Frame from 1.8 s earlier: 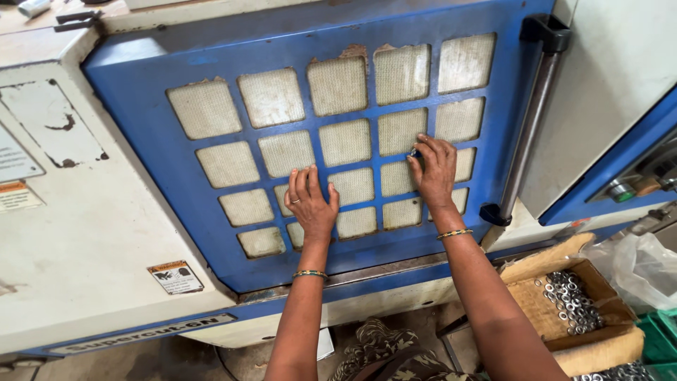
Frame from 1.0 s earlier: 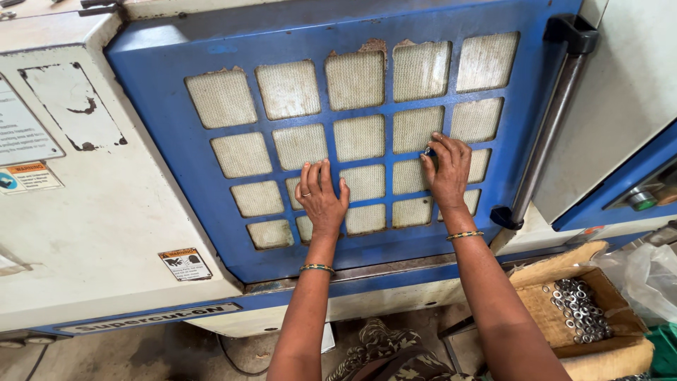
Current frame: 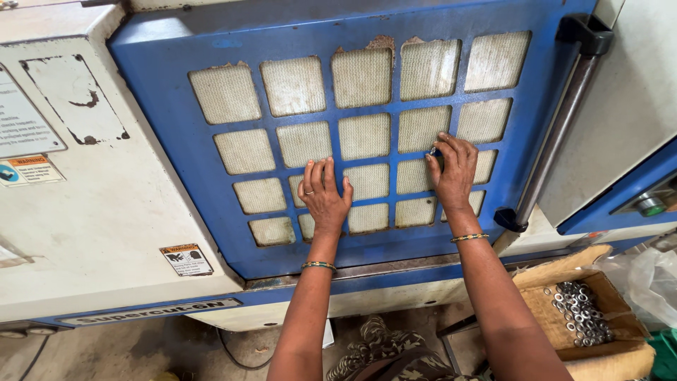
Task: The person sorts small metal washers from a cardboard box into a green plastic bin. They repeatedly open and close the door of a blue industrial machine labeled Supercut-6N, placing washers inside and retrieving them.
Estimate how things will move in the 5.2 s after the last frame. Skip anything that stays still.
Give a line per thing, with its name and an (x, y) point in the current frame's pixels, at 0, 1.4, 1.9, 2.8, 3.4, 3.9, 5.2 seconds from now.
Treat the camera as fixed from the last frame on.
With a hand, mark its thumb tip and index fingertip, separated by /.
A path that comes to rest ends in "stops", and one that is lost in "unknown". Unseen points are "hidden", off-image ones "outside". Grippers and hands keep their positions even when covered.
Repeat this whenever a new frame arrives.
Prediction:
small metal washer: (433, 150) (448, 150) (449, 148) (443, 154) stops
left hand: (345, 177)/(329, 159) (335, 171)/(317, 154) (336, 168)/(318, 154) (336, 181)/(317, 170) (328, 188)/(310, 177) stops
right hand: (426, 155)/(436, 144) (442, 153)/(452, 142) (443, 153)/(453, 141) (439, 160)/(448, 143) (435, 162)/(442, 148) (444, 156)/(450, 143) (442, 161)/(449, 146)

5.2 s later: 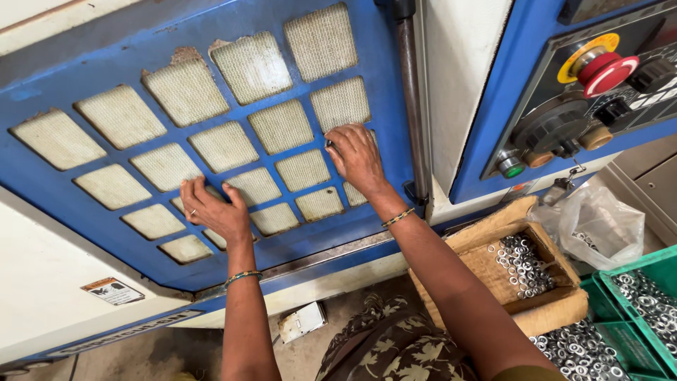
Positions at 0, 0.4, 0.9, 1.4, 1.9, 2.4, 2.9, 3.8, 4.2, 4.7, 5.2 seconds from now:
left hand: (226, 187)/(202, 179) (229, 184)/(204, 176) (229, 193)/(203, 188) (230, 196)/(206, 193) (231, 196)/(207, 192) (229, 195)/(206, 193) (228, 193)/(204, 188) (227, 186)/(204, 178) (226, 185)/(202, 178) (225, 187)/(202, 179) (228, 182)/(206, 175)

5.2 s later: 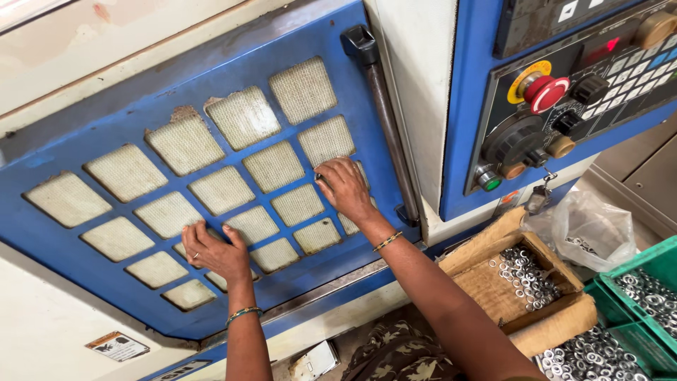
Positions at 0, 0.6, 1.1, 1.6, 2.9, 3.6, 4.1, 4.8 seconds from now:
blue sliding machine door with grid window: (221, 190) (221, 190) (221, 190) (221, 190) (223, 197) (183, 217) (146, 236) (121, 274)
small metal washer: (318, 177) (316, 177) (317, 178) (318, 178) (321, 179) (274, 216) (214, 280) (265, 275)
left hand: (224, 226)/(203, 221) (225, 228)/(201, 223) (225, 227)/(202, 221) (228, 228)/(204, 223) (228, 233)/(203, 228) (180, 257)/(149, 251) (278, 185)/(250, 179) (156, 230)/(137, 235)
right hand: (317, 182)/(318, 169) (317, 183)/(316, 170) (317, 183)/(317, 170) (317, 183)/(318, 169) (318, 185)/(321, 172) (275, 222)/(274, 211) (216, 287)/(204, 265) (261, 282)/(259, 269)

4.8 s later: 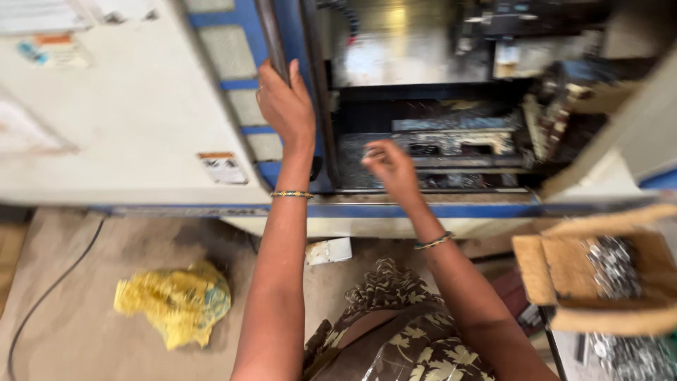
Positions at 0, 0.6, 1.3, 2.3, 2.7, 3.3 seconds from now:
blue sliding machine door with grid window: (252, 95) (258, 109) (266, 119) stops
small metal washer: (369, 155) (378, 121) (369, 121) (353, 125) (360, 130) (350, 119)
left hand: (294, 61)/(274, 60) (236, 92)/(205, 84) (245, 109)/(212, 101) (238, 118)/(208, 110) stops
right hand: (363, 160)/(365, 147) (374, 124)/(374, 120) (359, 119)/(360, 116) (355, 116)/(354, 119) (354, 120)/(354, 119) (351, 123)/(350, 117)

